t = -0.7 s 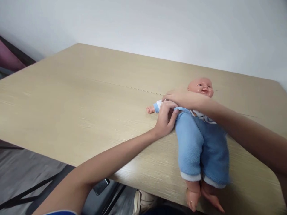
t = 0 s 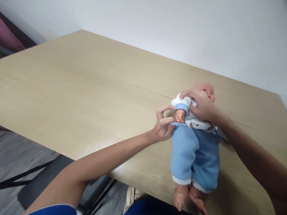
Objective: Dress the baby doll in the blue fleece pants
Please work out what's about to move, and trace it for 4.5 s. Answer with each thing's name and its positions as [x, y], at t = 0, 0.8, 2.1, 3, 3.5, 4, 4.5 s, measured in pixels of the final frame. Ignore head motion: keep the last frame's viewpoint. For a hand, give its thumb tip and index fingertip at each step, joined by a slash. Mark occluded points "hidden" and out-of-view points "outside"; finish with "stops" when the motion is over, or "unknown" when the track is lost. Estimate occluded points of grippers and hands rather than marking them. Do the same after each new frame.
baby doll in white top: [197, 127] [195, 126] [193, 125] [194, 126] [188, 126] [193, 126] [195, 125]
blue fleece overall pants: [196, 146] [193, 143] [191, 141] [190, 140] [187, 142] [189, 139] [191, 139]
left hand: [172, 124]/[175, 120] [177, 101]/[171, 103] [188, 98]/[183, 99] unknown
right hand: [187, 106]/[180, 101] [188, 107]/[193, 109] [192, 106]/[200, 109] [208, 114]/[211, 109] [229, 145]/[234, 137] [229, 119]/[235, 114] [218, 126]/[217, 122]

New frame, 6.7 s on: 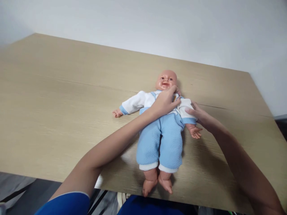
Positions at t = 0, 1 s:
left hand: [179, 98]/[180, 96] [185, 101]/[183, 99]

